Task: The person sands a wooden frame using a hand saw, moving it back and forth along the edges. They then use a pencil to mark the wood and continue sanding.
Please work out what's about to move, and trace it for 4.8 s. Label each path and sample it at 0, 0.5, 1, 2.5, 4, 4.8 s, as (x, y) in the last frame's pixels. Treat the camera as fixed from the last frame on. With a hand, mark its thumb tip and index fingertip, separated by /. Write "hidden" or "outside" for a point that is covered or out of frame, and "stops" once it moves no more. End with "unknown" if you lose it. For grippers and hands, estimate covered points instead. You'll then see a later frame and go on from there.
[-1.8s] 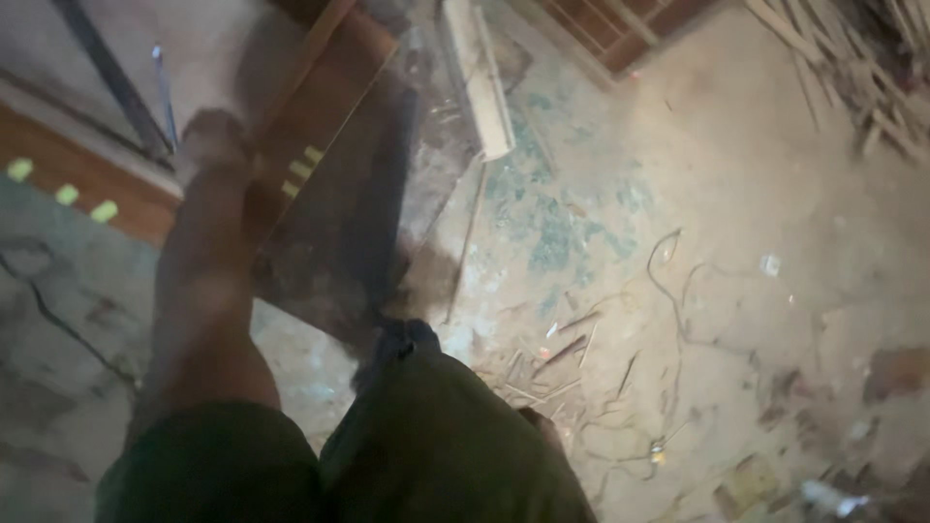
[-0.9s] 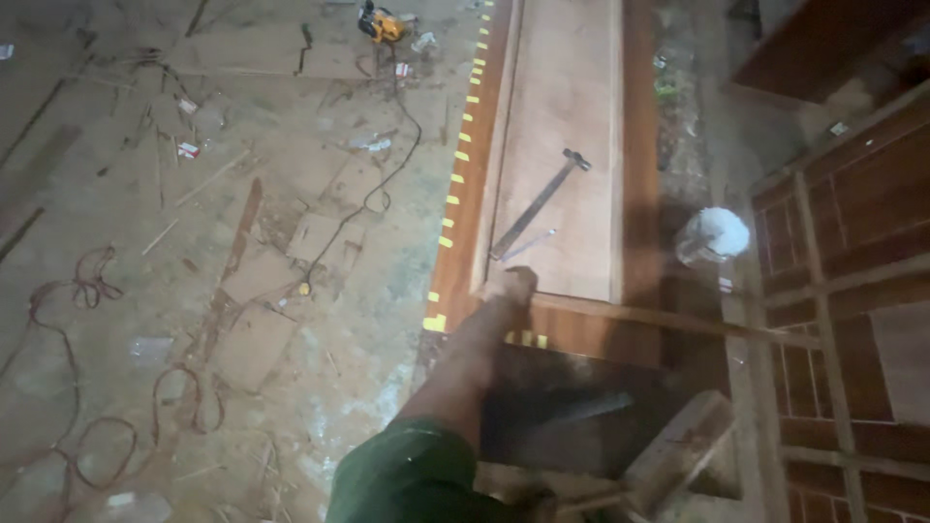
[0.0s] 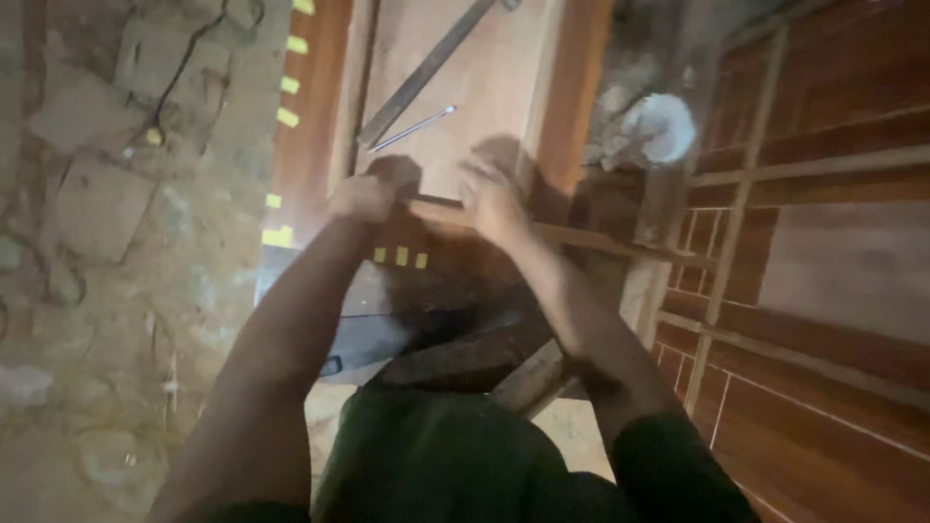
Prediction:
long wooden molding strip: (530, 232) (531, 227) (520, 222) (516, 228) (517, 216) (515, 216)
blue pencil: (414, 128) (414, 128) (556, 196) (582, 216) (568, 203) (570, 200)
left hand: (391, 197)/(387, 198) (389, 206)/(386, 210) (383, 208)/(378, 202) (477, 234)/(488, 215) (494, 219)/(490, 196) (488, 218)/(487, 199)
right hand: (461, 185)/(457, 167) (450, 139)/(448, 127) (547, 207)/(546, 194) (582, 215)/(563, 207) (524, 212)/(531, 212) (526, 213)/(530, 213)

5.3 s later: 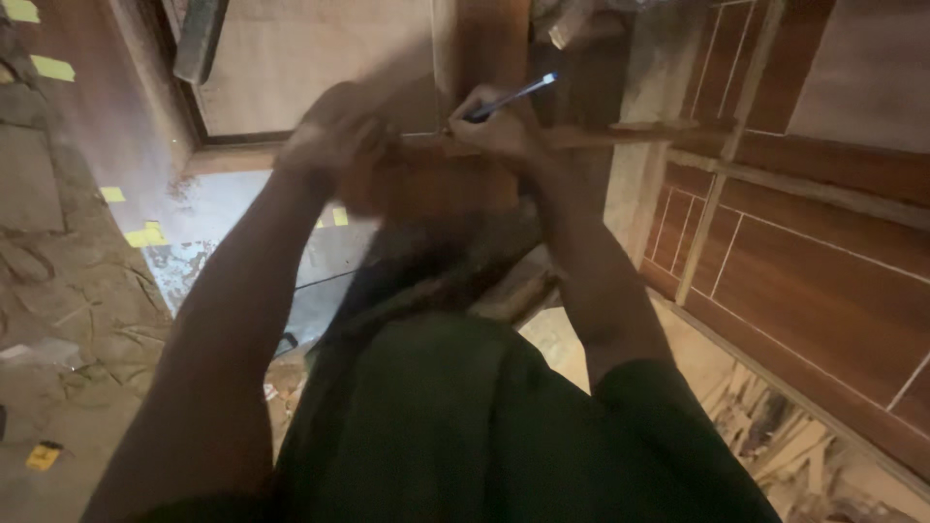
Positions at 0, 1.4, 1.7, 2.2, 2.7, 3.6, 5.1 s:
long wooden molding strip: (443, 145) (120, 396) (72, 296) (171, 287) (225, 302) (570, 281) (595, 317)
blue pencil: (507, 99) (430, 319) (387, 185) hidden hidden hidden hidden
hand saw with black handle: (356, 298) (356, 298) (356, 298) (363, 292) (386, 318) (780, 453) (670, 152)
left hand: (387, 164)/(394, 132) (204, 454)/(178, 455) (132, 417)/(93, 408) (117, 395)/(90, 378) (187, 396)/(168, 372) (487, 350)/(468, 330) (520, 342)/(516, 342)
right hand: (454, 121)/(462, 119) (435, 337)/(431, 319) (397, 258)/(411, 241) (247, 398)/(247, 359) (304, 453)/(323, 425) outside (671, 276)/(722, 237)

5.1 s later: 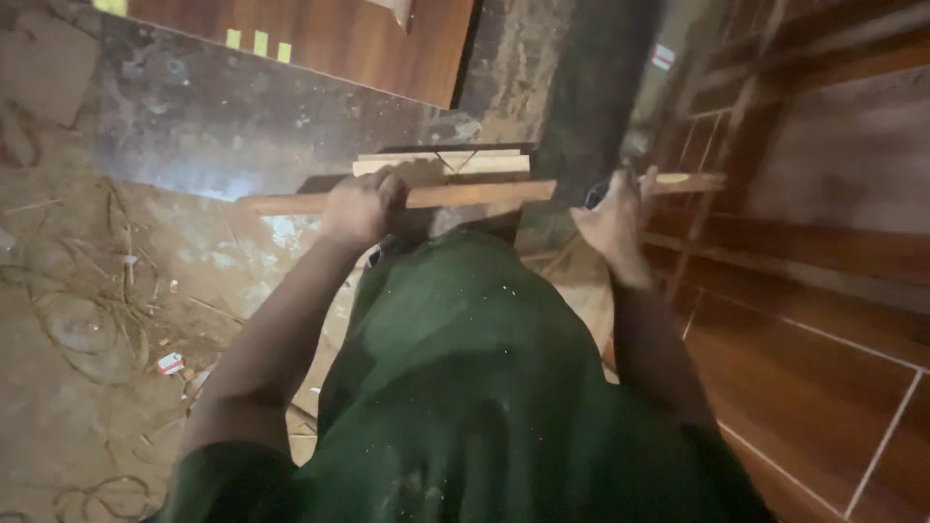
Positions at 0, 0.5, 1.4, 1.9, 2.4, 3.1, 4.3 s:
long wooden molding strip: (480, 193) (437, 156) (398, 168) (402, 170) (403, 170) (402, 166) (426, 180)
hand saw with black handle: (589, 102) (553, 99) (533, 130) (529, 130) (528, 131) (524, 126) (522, 136)
wooden miter box: (443, 174) (438, 168) (398, 179) stops
left hand: (400, 195)/(396, 192) (370, 172)/(365, 131) (336, 166)/(308, 138) (338, 167)/(308, 143) (338, 168)/(312, 151) (380, 174)/(362, 150) (397, 177)/(379, 164)
right hand: (568, 196)/(616, 159) (540, 173)/(579, 157) (516, 203)/(533, 204) (524, 207)/(548, 194) (518, 205)/(547, 196) (525, 211)/(542, 193) (516, 230)/(523, 213)

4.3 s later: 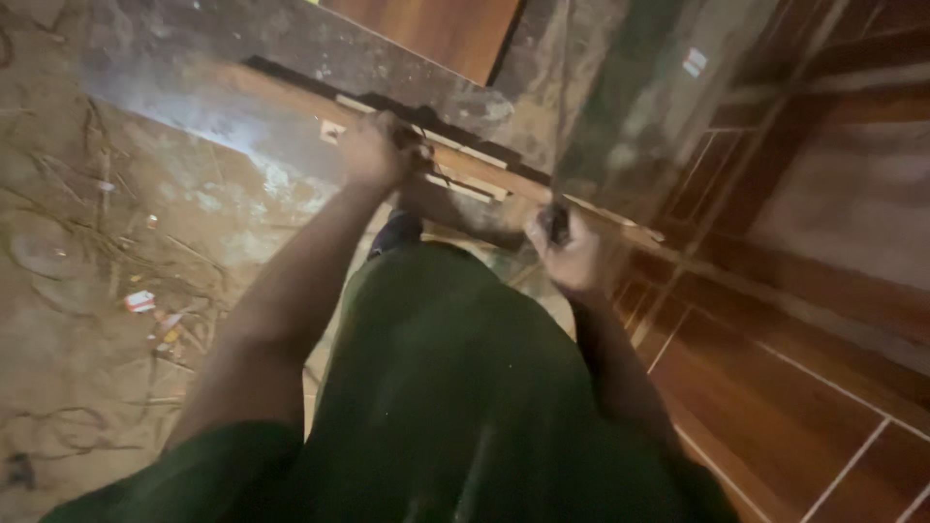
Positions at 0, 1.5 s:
long wooden molding strip: (450, 160) (480, 173)
hand saw with black handle: (561, 131) (465, 190)
right hand: (538, 229)/(547, 212) (488, 271)/(491, 263)

